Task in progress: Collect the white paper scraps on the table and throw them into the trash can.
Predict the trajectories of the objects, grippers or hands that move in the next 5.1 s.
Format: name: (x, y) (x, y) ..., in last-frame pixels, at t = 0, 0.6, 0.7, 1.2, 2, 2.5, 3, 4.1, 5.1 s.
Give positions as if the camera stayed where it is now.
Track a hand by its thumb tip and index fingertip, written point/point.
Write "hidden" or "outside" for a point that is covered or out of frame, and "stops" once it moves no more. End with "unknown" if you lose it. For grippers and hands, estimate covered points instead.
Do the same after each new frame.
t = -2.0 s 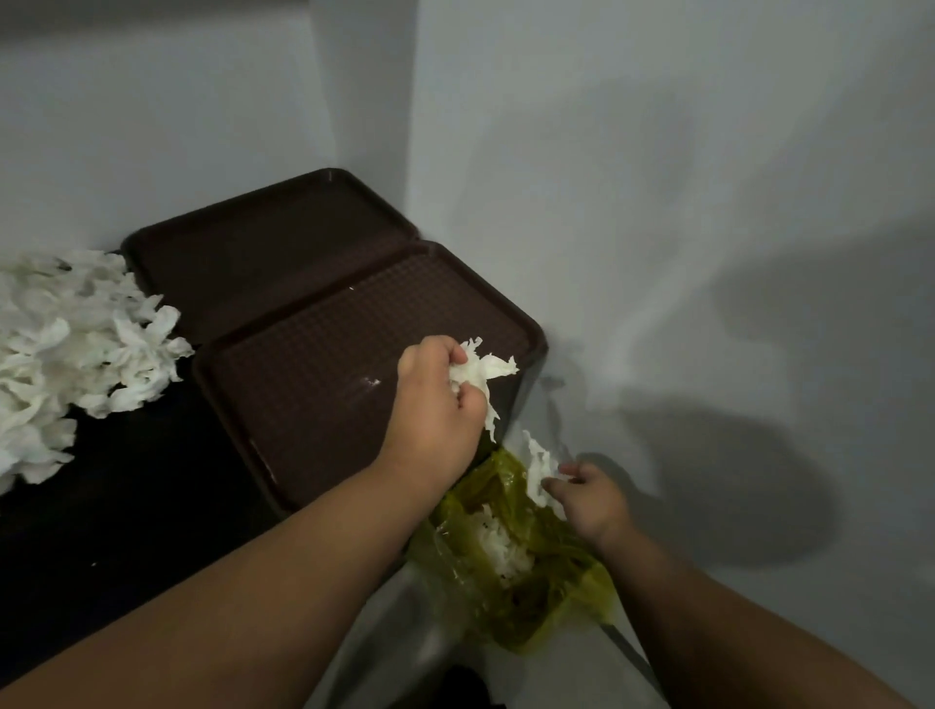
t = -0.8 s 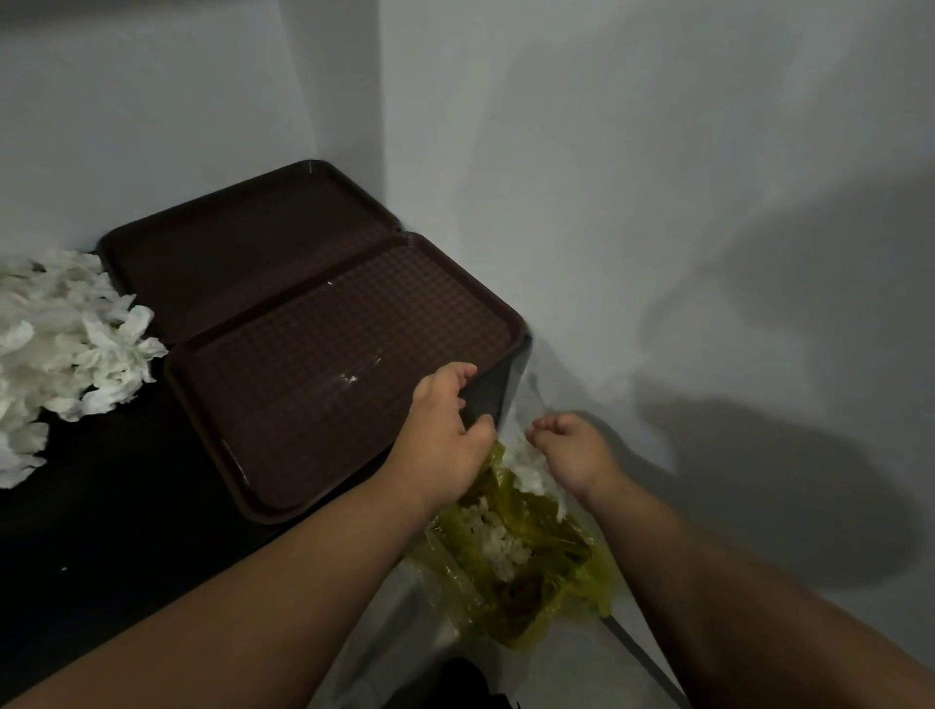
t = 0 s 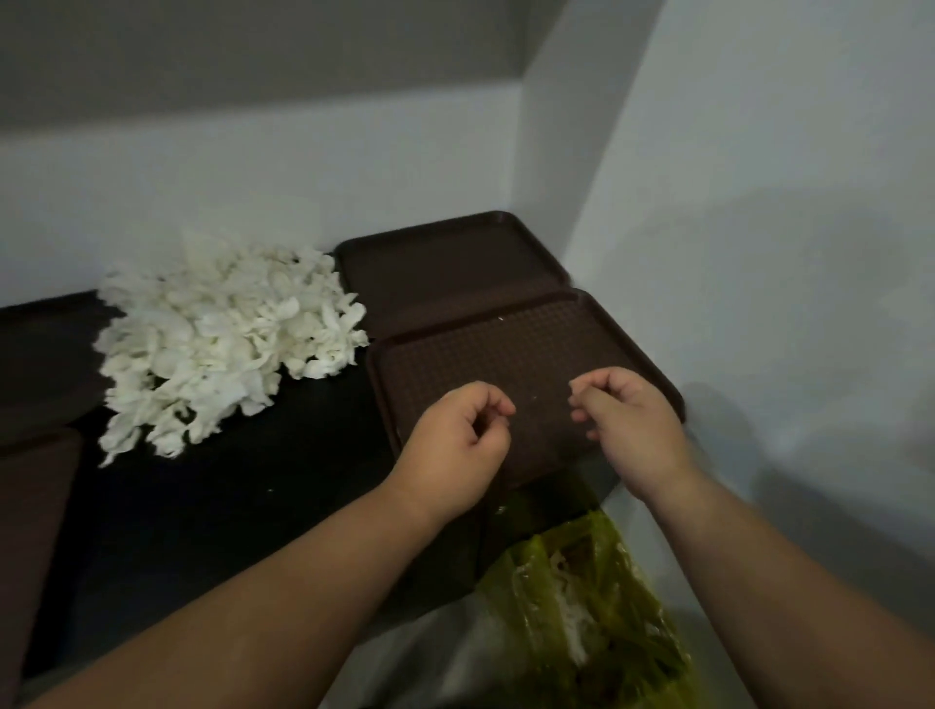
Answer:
small folded white paper scrap: hidden hidden hidden (297, 369) (441, 363) (667, 494) hidden hidden hidden
small crumpled white paper scrap: hidden hidden (138, 433) hidden hidden (527, 444) (609, 509) (636, 623) (636, 623)
left hand: (504, 424)/(516, 417) (161, 453)/(161, 439) (148, 469)/(151, 444) (176, 434)/(190, 423) (296, 399)/(302, 405) (526, 446)/(540, 443) (639, 514)/(644, 498) (426, 421)/(434, 403) (174, 411)/(175, 394)
right hand: (577, 389)/(568, 390) (249, 383)/(251, 382) (240, 392)/(245, 387) (289, 373)/(305, 355) (437, 358)/(432, 352) (665, 491)/(660, 488) (662, 533)/(654, 532) (538, 390)/(526, 390) (293, 361)/(305, 332)

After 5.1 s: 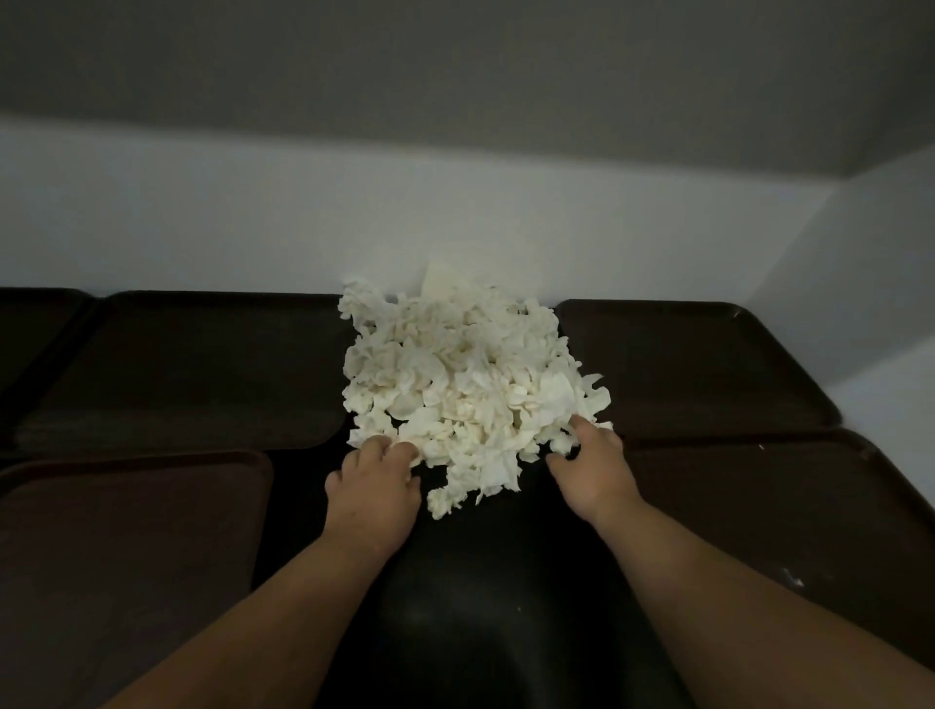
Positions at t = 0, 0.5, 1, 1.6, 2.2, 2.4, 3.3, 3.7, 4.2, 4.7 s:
torn white paper scrap: (570, 437) (608, 470) outside outside outside outside hidden hidden hidden hidden
crumpled white paper scrap: hidden (439, 455) (747, 495) outside outside outside outside hidden hidden hidden
left hand: (418, 472)/(416, 448) (447, 473)/(459, 455) (785, 539)/(823, 529) outside outside outside outside outside (671, 614)/(693, 610) (448, 543)/(448, 506)
right hand: (553, 451)/(563, 417) (583, 497)/(587, 464) (888, 552)/(898, 521) outside outside outside outside outside (810, 599)/(800, 579) (581, 487)/(601, 440)

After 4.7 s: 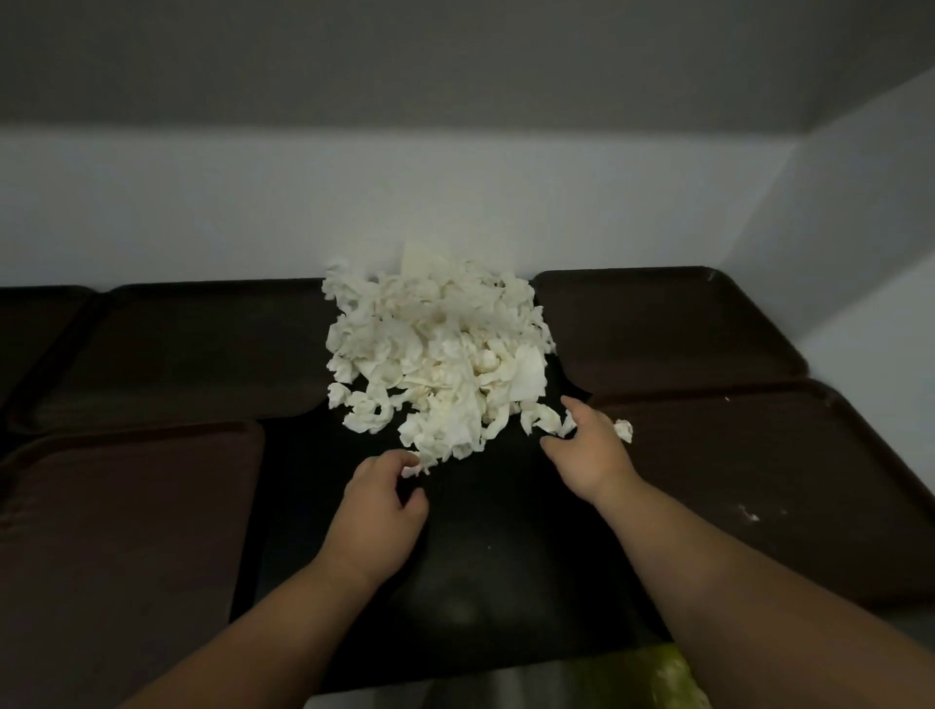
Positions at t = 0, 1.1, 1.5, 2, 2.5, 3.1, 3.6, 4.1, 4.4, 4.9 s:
twisted white paper strip: (567, 424) (620, 444) (865, 502) outside outside hidden hidden hidden hidden hidden
crumpled white paper wad: hidden (409, 415) (756, 422) outside outside outside hidden hidden hidden hidden
left hand: (420, 489)/(420, 457) (406, 420)/(411, 417) (731, 428)/(730, 441) outside outside outside outside (847, 586)/(879, 587) (554, 524)/(568, 520) (389, 492)/(395, 475)
right hand: (544, 436)/(565, 394) (612, 450)/(606, 453) (853, 504)/(849, 511) outside outside outside outside (921, 574)/(920, 580) (688, 519)/(678, 520) (524, 476)/(526, 464)

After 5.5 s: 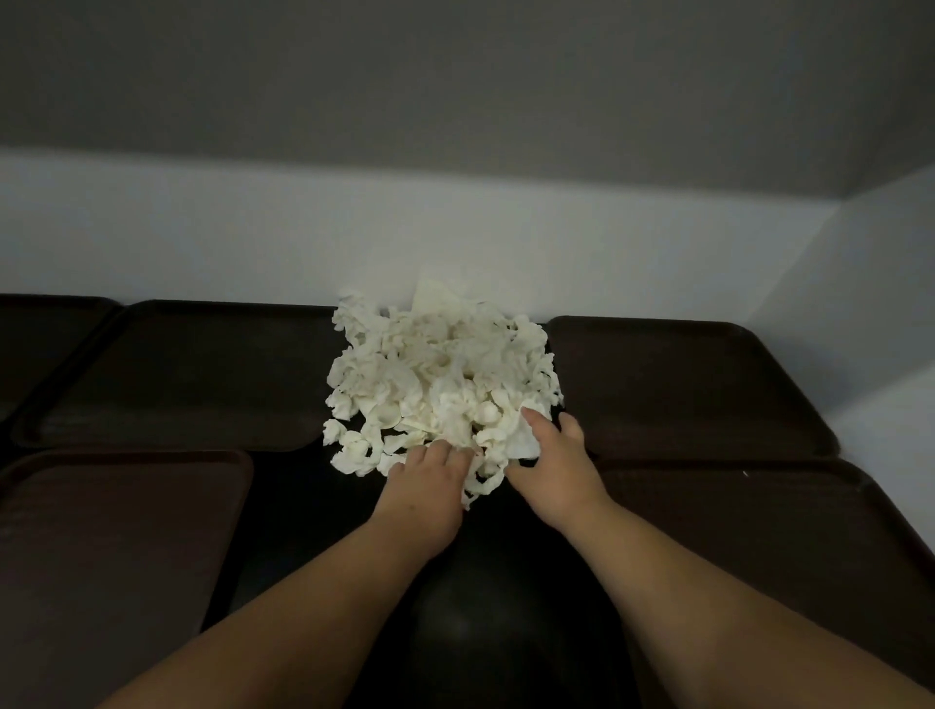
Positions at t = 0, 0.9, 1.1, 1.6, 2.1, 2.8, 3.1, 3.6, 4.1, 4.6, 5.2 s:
flat white paper scrap: (522, 437) (573, 464) (664, 524) outside outside outside outside hidden hidden hidden hidden
twisted white paper scrap: hidden (458, 459) (519, 503) outside outside outside hidden hidden hidden hidden hidden
small twisted white paper scrap: hidden hidden hidden hidden hidden hidden hidden hidden (474, 485) (464, 481) (507, 511)
small white paper scrap: hidden hidden hidden hidden hidden hidden hidden hidden (417, 516) (431, 517) (449, 491)
left hand: (461, 500)/(469, 442) (464, 465)/(468, 465) (525, 514)/(530, 514) outside outside outside outside (503, 537)/(518, 530) (428, 532)/(432, 490) (426, 517)/(436, 514) (444, 489)/(458, 482)
right hand: (509, 462)/(525, 407) (567, 492)/(565, 489) (660, 558)/(658, 563) outside outside outside outside (620, 573)/(623, 548) (479, 508)/(498, 467) (462, 490)/(460, 464) (504, 518)/(505, 505)

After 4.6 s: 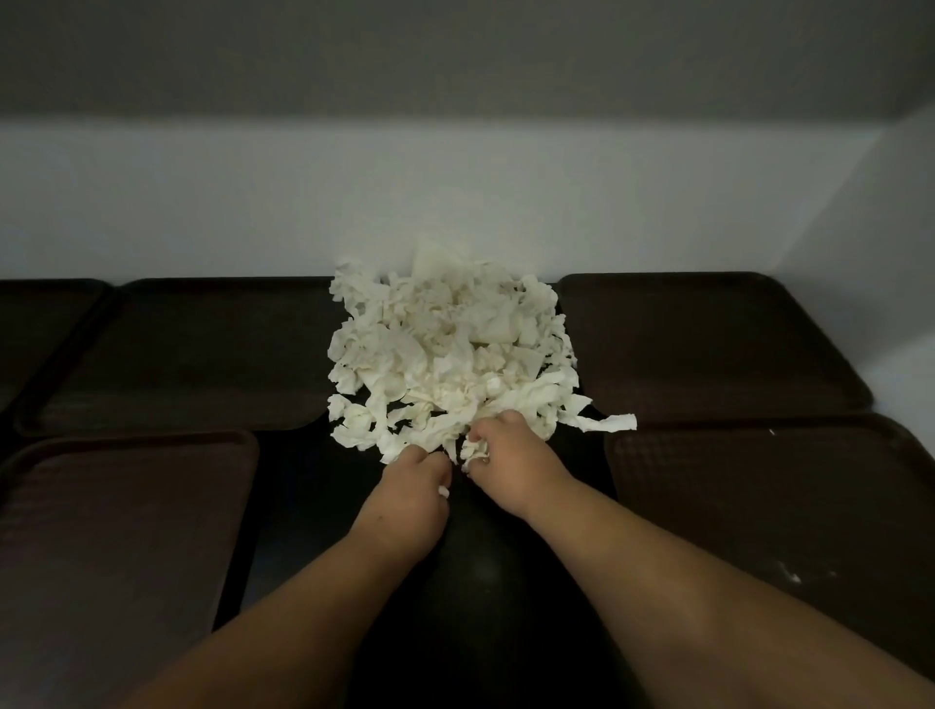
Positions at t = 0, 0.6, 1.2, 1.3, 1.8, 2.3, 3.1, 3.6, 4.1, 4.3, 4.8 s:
small twisted white paper scrap: (475, 452) (520, 482) outside outside outside hidden hidden hidden hidden hidden hidden
small white paper scrap: (443, 490) (459, 465) (750, 614) (834, 660) outside outside hidden hidden hidden hidden hidden
curled white paper scrap: hidden hidden hidden hidden hidden hidden hidden hidden (507, 419) (502, 427) (550, 439)
crumpled white paper scrap: hidden hidden hidden hidden hidden hidden hidden hidden (463, 468) (452, 472) (438, 424)
left hand: (438, 490)/(447, 487) (454, 463)/(467, 455) (740, 618)/(767, 631) (823, 661)/(852, 679) outside outside (837, 633)/(861, 639) (431, 476)/(437, 467) (472, 481)/(454, 439) (450, 472)/(452, 448) (438, 423)/(445, 409)
right hand: (473, 461)/(470, 435) (518, 490)/(519, 477) outside outside outside outside (900, 654)/(900, 661) (554, 487)/(560, 471) (498, 431)/(520, 386) (513, 437)/(510, 413) (564, 452)/(553, 444)

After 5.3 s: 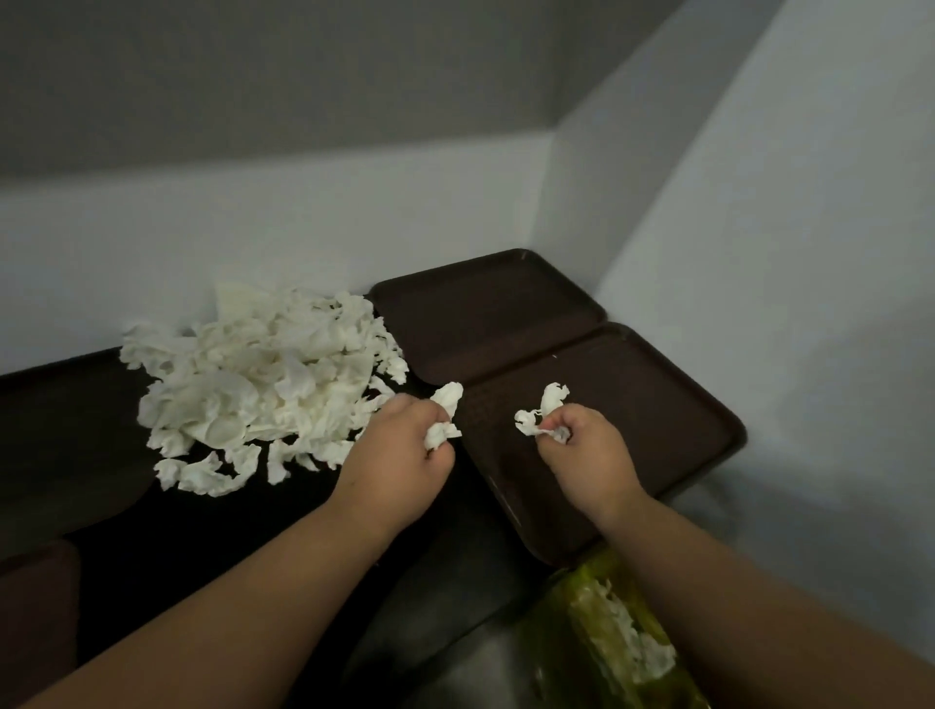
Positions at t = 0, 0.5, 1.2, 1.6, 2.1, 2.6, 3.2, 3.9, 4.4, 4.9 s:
curled white paper scrap: (541, 415) (791, 510) (788, 600) hidden hidden hidden hidden hidden hidden hidden
crumpled white paper scrap: (444, 417) (686, 456) (763, 537) (781, 576) hidden hidden hidden hidden hidden hidden
white paper strip with scraps: (436, 395) (436, 395) (436, 395) (436, 395) (436, 395) (436, 395) (436, 395) (402, 409) (461, 411) (729, 484)
crumpled white paper wad: hidden hidden hidden hidden hidden hidden hidden (285, 469) (357, 420) (557, 441)
left hand: (440, 440)/(450, 424) (679, 479)/(697, 468) (765, 552)/(767, 544) (792, 581)/(775, 547) (740, 522)/(750, 519) (439, 463)/(444, 460) (276, 498)/(256, 464) (289, 485)/(281, 493) (356, 434)/(343, 447) (548, 459)/(548, 468)
right hand: (546, 438)/(539, 433) (785, 541)/(785, 533) (818, 604)/(816, 589) (846, 618)/(849, 610) (791, 505)/(789, 509) (516, 440)/(510, 436) (390, 464)/(404, 418) (389, 435)/(382, 417) (439, 434)/(442, 407) (708, 502)/(714, 485)

